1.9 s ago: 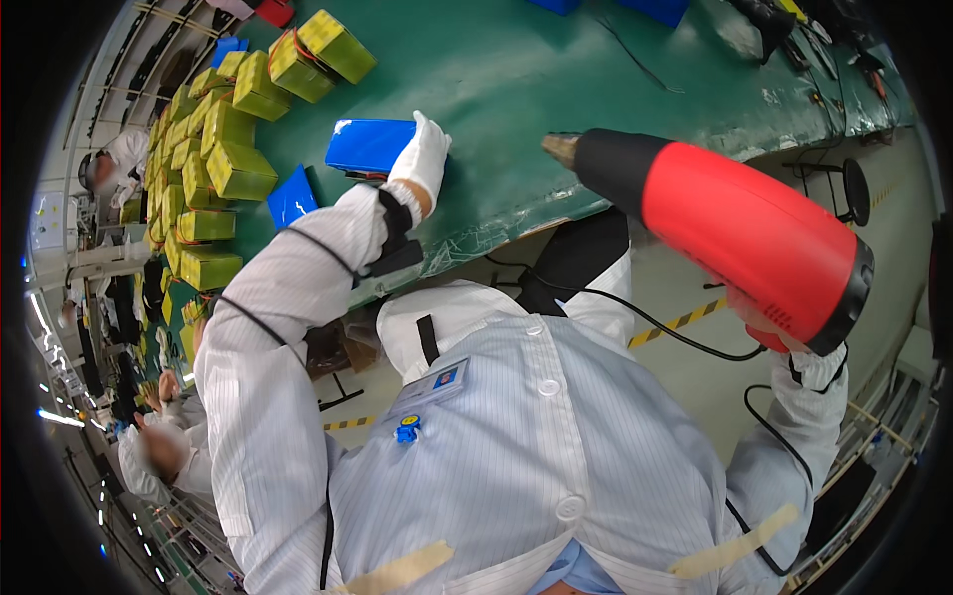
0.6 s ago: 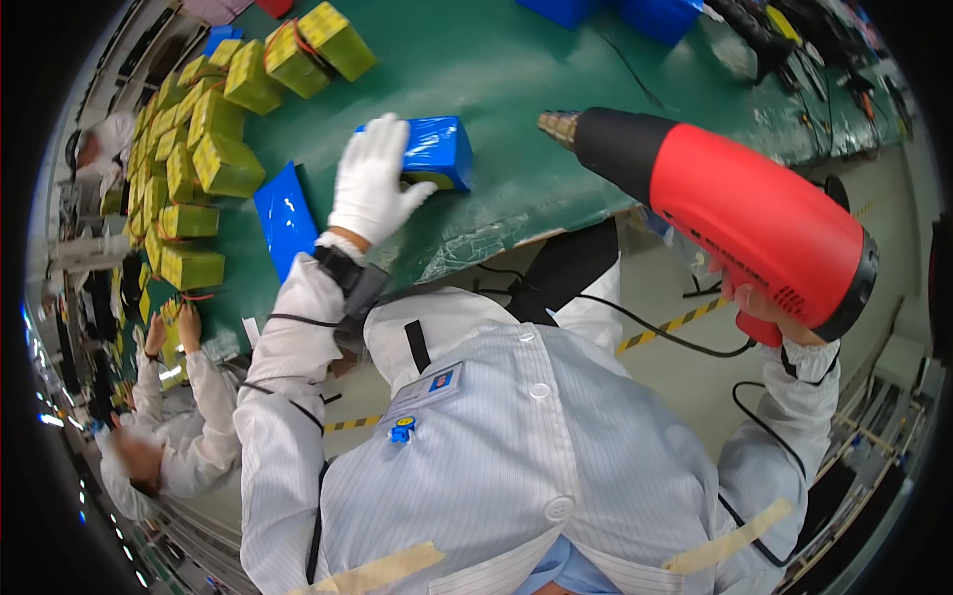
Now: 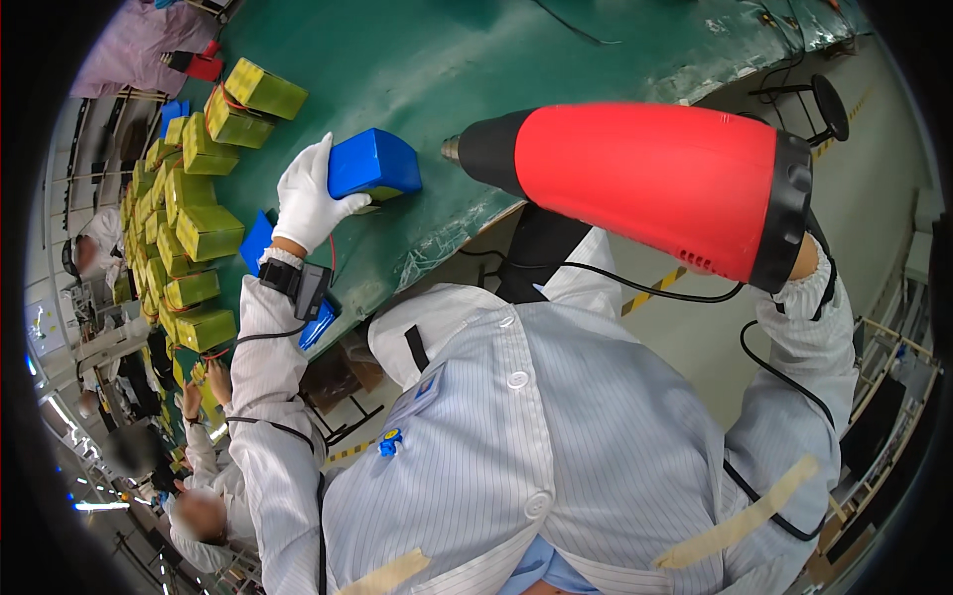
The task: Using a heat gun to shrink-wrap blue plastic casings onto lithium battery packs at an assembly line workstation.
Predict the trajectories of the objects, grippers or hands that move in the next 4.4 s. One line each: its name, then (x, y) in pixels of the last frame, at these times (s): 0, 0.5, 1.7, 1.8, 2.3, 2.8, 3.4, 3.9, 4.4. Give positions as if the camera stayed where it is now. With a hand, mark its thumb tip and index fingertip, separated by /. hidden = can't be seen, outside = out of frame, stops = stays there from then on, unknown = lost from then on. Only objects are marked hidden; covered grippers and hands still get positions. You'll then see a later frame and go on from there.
red and black heat gun: (633, 178) (622, 185) (615, 212) (613, 211) (612, 188) (608, 178) (604, 192) (601, 210) (595, 222)
left hand: (359, 198)/(330, 137) (348, 196)/(347, 132) (349, 195)/(349, 133) (341, 195)/(345, 131) (328, 198)/(333, 125) (325, 198)/(332, 130) unknown
right hand: (671, 252)/(658, 202) (661, 255)/(647, 206) (655, 262)/(639, 214) (655, 262)/(639, 214) (652, 257)/(636, 211) (646, 255)/(628, 211) (642, 258)/(624, 214) (660, 264)/(642, 219) (657, 266)/(639, 223)

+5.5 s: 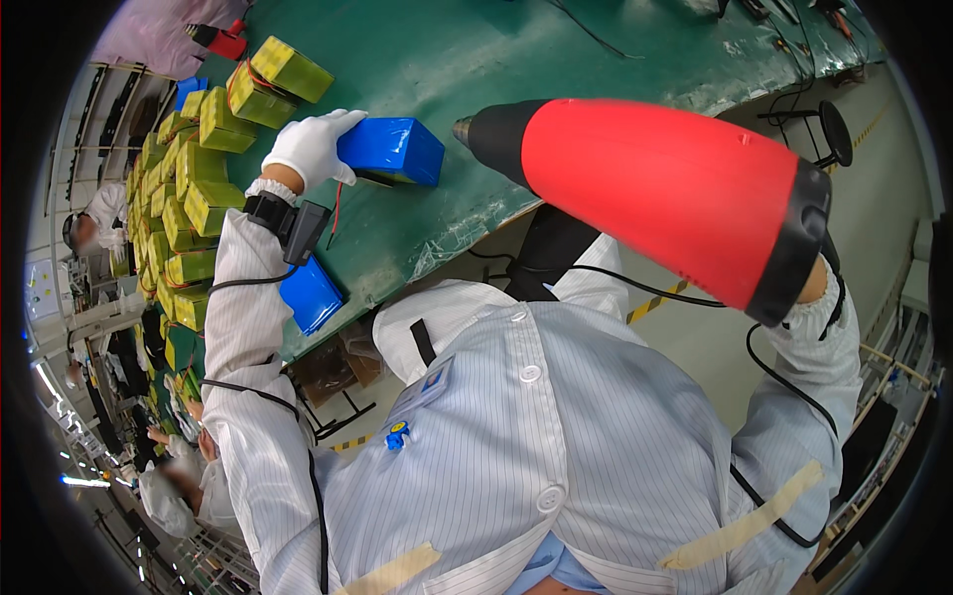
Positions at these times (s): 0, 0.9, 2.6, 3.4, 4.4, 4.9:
red and black heat gun: (643, 181) (663, 193) (620, 248) (618, 246) (615, 237) (645, 219)
left hand: (344, 179)/(360, 115) (345, 181)/(359, 115) (426, 195)/(371, 150) (428, 221)/(391, 182) (466, 231)/(447, 183) (443, 208)/(440, 150)
right hand: (699, 256)/(682, 215) (679, 276)/(675, 242) (639, 311)/(627, 277) (637, 314)/(625, 275) (636, 305)/(627, 268) (647, 280)/(647, 250)

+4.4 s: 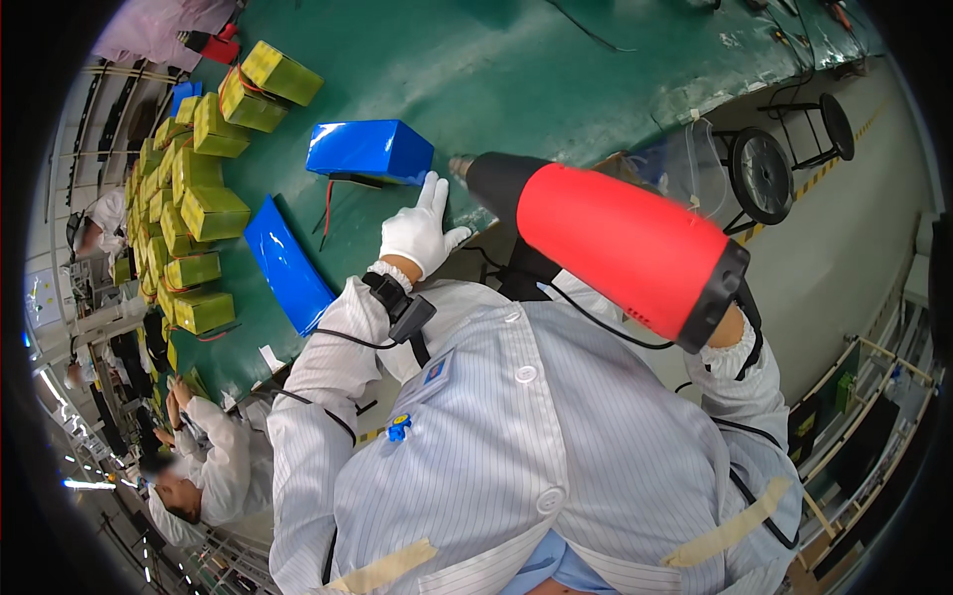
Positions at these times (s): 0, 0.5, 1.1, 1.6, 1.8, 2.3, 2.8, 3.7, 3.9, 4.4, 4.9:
red and black heat gun: (606, 235) (635, 217) (632, 218) (659, 214) (664, 218) (652, 218) (640, 217) (573, 207) (575, 203) (586, 202) (621, 208)
battery pack in blue shrink wrap: (371, 152) (371, 152) (371, 152) (371, 152) (371, 152) (348, 150) (358, 148) (359, 153) (362, 154) (352, 159) (345, 158)
left hand: (457, 230)/(438, 181) (433, 207)/(429, 149) (454, 210)/(452, 188) (412, 162)/(385, 120) (409, 185)/(415, 143) (391, 194)/(406, 158) (359, 178)/(366, 125) (371, 182)/(368, 124) (370, 180)/(370, 129) (372, 178)/(391, 140) (375, 152)/(379, 149)
right hand: (629, 304)/(618, 266) (638, 279)/(637, 249) (642, 279)/(637, 252) (655, 288)/(658, 259) (660, 287)/(659, 261) (658, 277)/(657, 256) (660, 280)/(653, 259) (598, 277)/(587, 238) (595, 269)/(589, 227) (605, 273)/(599, 241) (629, 274)/(624, 242)

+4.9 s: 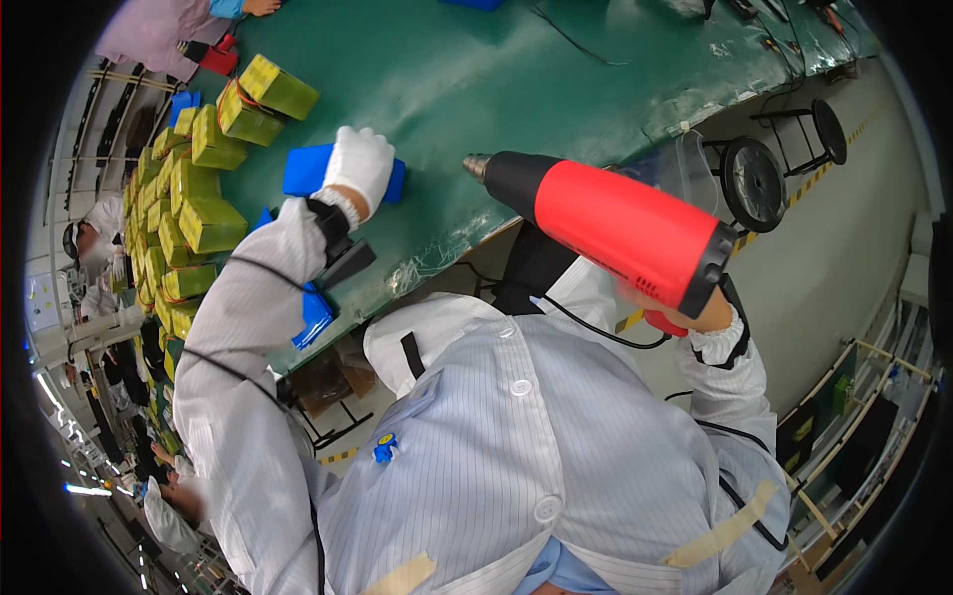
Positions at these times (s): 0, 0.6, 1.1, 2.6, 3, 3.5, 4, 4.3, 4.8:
red and black heat gun: (614, 223) (632, 191) (631, 196) (511, 151) (404, 105) (343, 83) (348, 73) (377, 54) (461, 59)
battery pack in blue shrink wrap: (343, 173) (379, 184) (374, 179) (382, 170) (374, 170) (369, 179) (369, 178) (373, 177) (379, 175)
left hand: (373, 167)/(376, 164) (367, 206)/(382, 146) (408, 206)/(323, 163) (391, 210)/(358, 175) (391, 195)/(348, 157) (380, 198)/(341, 173) (378, 196)/(341, 173) (368, 187)/(348, 172) (348, 163)/(352, 169)
right hand: (621, 288)/(616, 257) (649, 261)/(641, 241) (639, 258)/(630, 231) (572, 290)/(540, 217) (449, 272)/(452, 142) (389, 201)/(405, 116) (396, 181)/(413, 107) (437, 149)/(448, 101) (540, 182)/(521, 107)

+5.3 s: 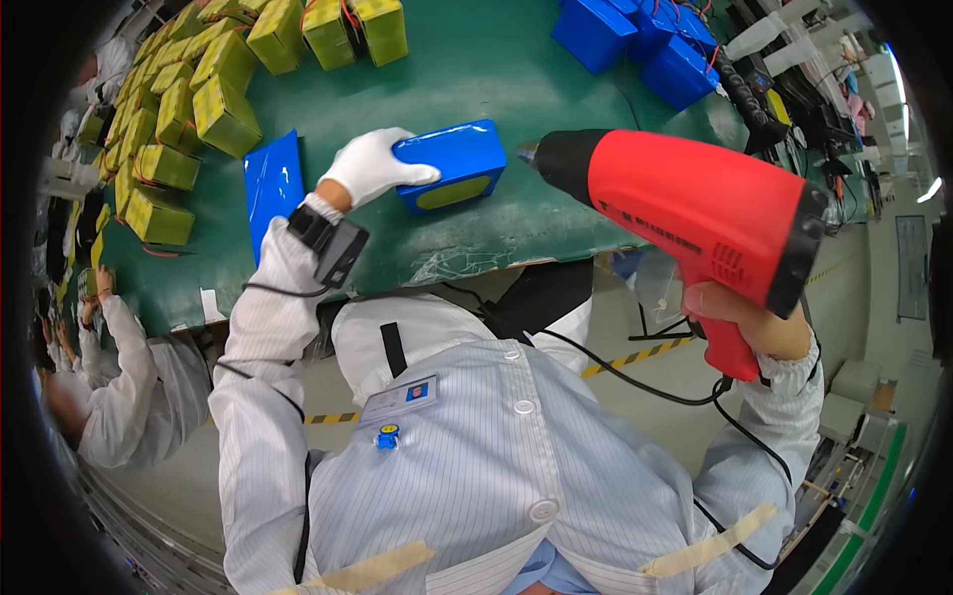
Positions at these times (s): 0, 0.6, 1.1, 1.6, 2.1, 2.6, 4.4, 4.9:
red and black heat gun: (685, 201) (724, 221) (701, 264) (686, 251) (643, 258) (629, 266) (615, 269) (622, 228)
left hand: (431, 176)/(410, 144) (421, 212)/(470, 123) (406, 183)/(494, 158) (452, 212)/(459, 110) (420, 201)/(459, 101) (434, 119)/(426, 91) unknown
right hand: (697, 304)/(689, 249) (714, 306)/(705, 256) (690, 321)/(684, 282) (681, 308)/(667, 269) (635, 308)/(626, 286) (628, 319)/(622, 298) (610, 320)/(606, 303) (612, 273)/(605, 254)

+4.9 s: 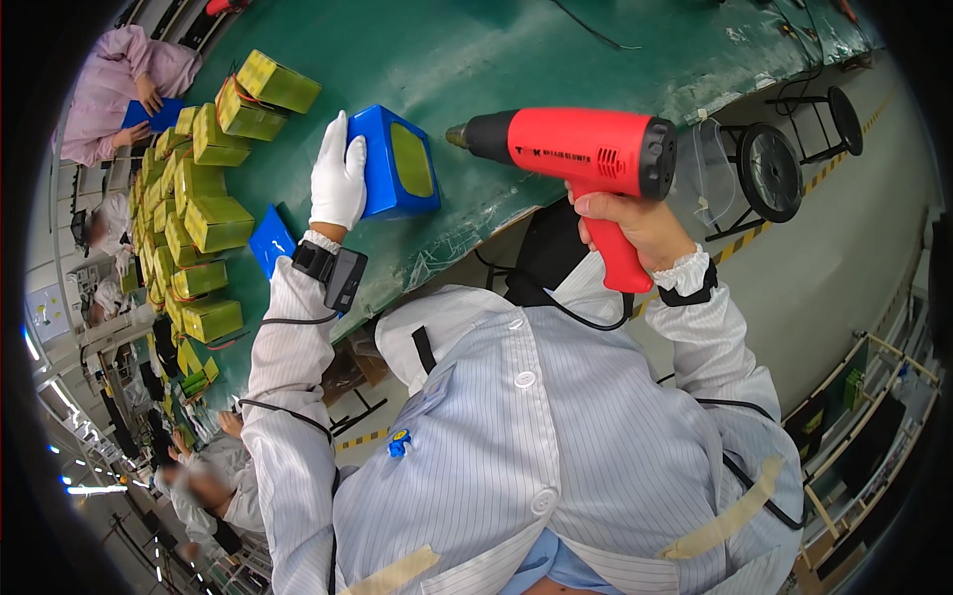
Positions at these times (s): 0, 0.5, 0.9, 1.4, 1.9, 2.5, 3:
red and black heat gun: (573, 149) (585, 133) (590, 136) (588, 137) (585, 131) (582, 184) (583, 193)
right hand: (579, 208)/(571, 186) (598, 182)/(586, 164) (604, 183)/(592, 171) (604, 185)/(586, 167) (605, 187)/(579, 164) (606, 248)/(586, 225) (607, 254)/(593, 232)

